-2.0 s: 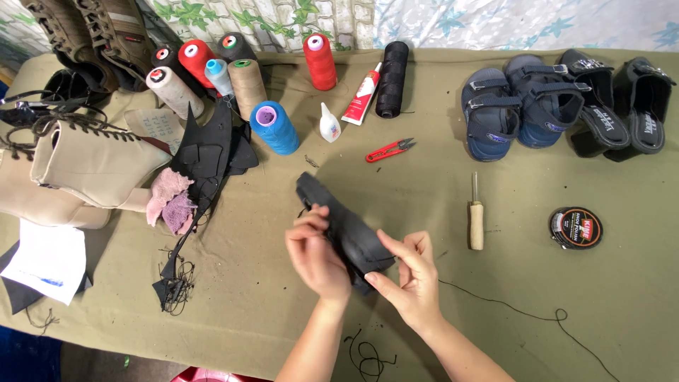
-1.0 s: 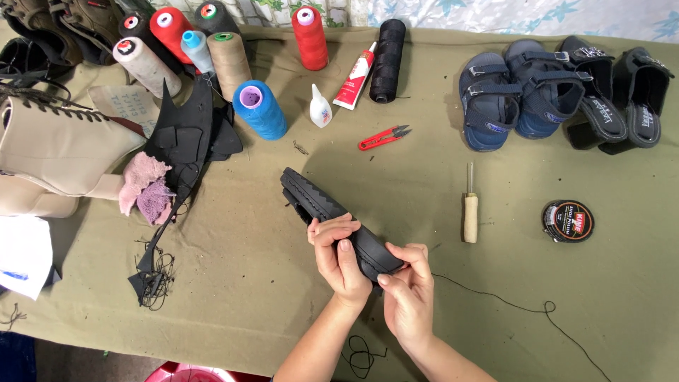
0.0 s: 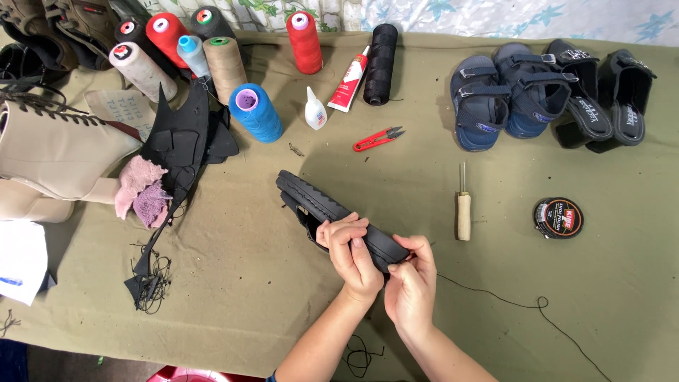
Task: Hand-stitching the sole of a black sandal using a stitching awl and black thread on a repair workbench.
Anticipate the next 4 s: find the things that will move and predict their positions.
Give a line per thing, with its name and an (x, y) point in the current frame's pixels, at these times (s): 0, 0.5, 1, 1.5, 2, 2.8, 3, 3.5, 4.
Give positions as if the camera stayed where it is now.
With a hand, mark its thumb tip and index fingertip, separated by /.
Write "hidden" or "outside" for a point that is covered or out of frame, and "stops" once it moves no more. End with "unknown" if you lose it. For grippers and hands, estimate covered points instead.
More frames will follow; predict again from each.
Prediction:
left hand: (355, 240)/(364, 235) (348, 231)/(358, 222) (321, 229)/(346, 222) (329, 229)/(353, 223) (330, 232)/(353, 227) (320, 227)/(345, 223) (317, 227)/(342, 223) (321, 230)/(345, 225) (319, 233)/(345, 226)
right hand: (394, 268)/(397, 247) (397, 277)/(393, 237) (381, 275)/(381, 245) (378, 287)/(367, 298) (379, 280)/(404, 309) (376, 267)/(405, 293) (387, 272)/(416, 299) (381, 267)/(405, 294) (377, 266)/(397, 292)

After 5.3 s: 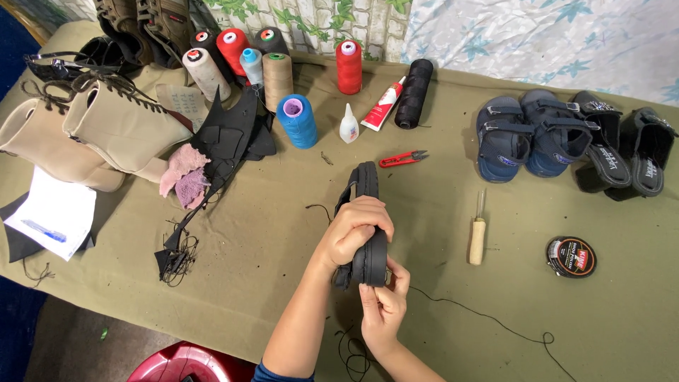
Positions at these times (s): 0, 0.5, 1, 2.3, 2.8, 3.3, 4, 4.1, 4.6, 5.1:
black strappy sandal: (364, 227) (380, 231) (381, 233) (375, 265) (375, 265) (375, 265) (375, 265) (375, 265) (363, 266) (378, 309)
wooden-handled stitching awl: (479, 231) (479, 231) (479, 231) (479, 231) (479, 231) (479, 231) (481, 221) (482, 218) (290, 234) (312, 307)
long black stitching thread: (492, 317) (492, 317) (492, 318) (574, 345) (569, 343) stops
left hand: (371, 229)/(381, 243) (399, 247)/(408, 259) (399, 249)/(409, 261) unknown
right hand: (366, 285)/(369, 310) (365, 288)/(360, 314) (364, 289)/(360, 317) outside (459, 326)/(453, 324) (455, 325)/(449, 323) (463, 335)/(456, 332) (461, 336)/(455, 333) (453, 318)/(451, 310) (411, 303)/(422, 292)

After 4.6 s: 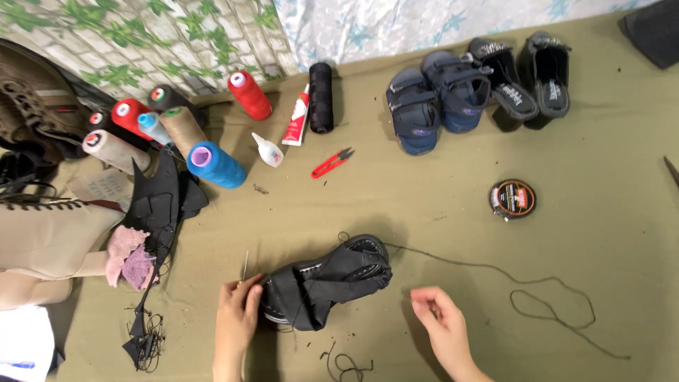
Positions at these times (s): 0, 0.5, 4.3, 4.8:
black strappy sandal: (324, 282) (352, 318) (364, 300) (363, 302)
wooden-handled stitching awl: (243, 279) (290, 338) hidden hidden
left hand: (258, 289)/(258, 275) (314, 362)/(305, 343) unknown
right hand: (415, 304)/(413, 296) (369, 306)/(375, 292) (383, 269)/(388, 289) (381, 276)/(380, 292)

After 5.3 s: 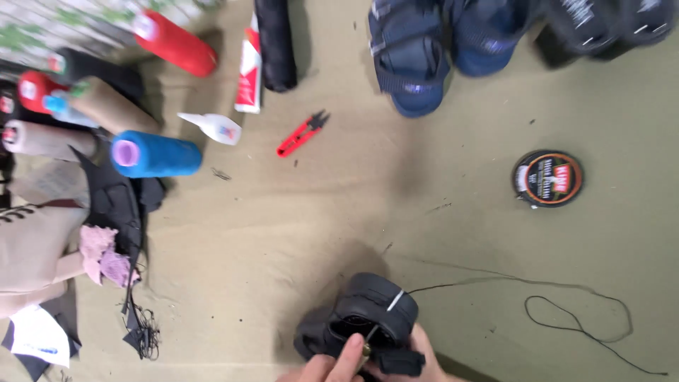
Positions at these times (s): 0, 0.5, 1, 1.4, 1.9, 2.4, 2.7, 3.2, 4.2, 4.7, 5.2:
black strappy sandal: (359, 322) (336, 345) (328, 354) (327, 354) outside (312, 381) (318, 379) (319, 381) (311, 381) (317, 374) (307, 349)
long black stitching thread: (552, 284) (552, 284) (552, 284) (552, 284) (472, 278) (491, 287) (491, 179) (458, 247) (480, 282) (440, 244) (515, 301)
right hand: (364, 357)/(372, 293) (349, 371)/(345, 305) (342, 377)/(337, 321) (341, 377)/(337, 322) outside outside (550, 343)/(513, 344) (412, 345)/(390, 330) (406, 367)/(411, 347) outside/(387, 335) (374, 354)/(376, 341)

